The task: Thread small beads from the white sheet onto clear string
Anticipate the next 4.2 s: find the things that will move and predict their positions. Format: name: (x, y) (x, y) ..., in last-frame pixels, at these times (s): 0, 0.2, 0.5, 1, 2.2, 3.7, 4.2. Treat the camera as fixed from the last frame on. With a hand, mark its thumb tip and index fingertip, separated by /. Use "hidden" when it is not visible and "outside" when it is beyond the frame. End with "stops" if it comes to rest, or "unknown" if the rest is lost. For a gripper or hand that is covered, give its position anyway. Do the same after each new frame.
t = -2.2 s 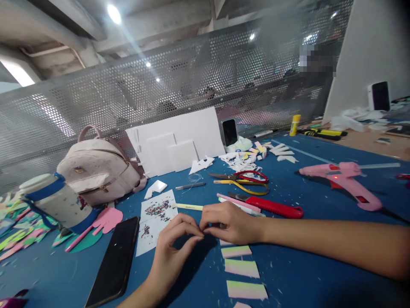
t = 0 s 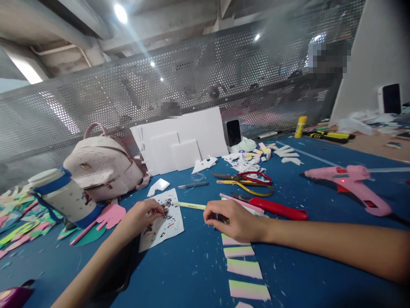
small bead: hidden hidden hidden hidden (166, 217) (191, 224) (193, 226)
left hand: (161, 213)/(165, 215) (156, 211)/(161, 213) (158, 212)/(159, 215) (157, 213)/(158, 216) (165, 216)/(165, 219) (190, 222)/(189, 216) (191, 223)/(189, 216)

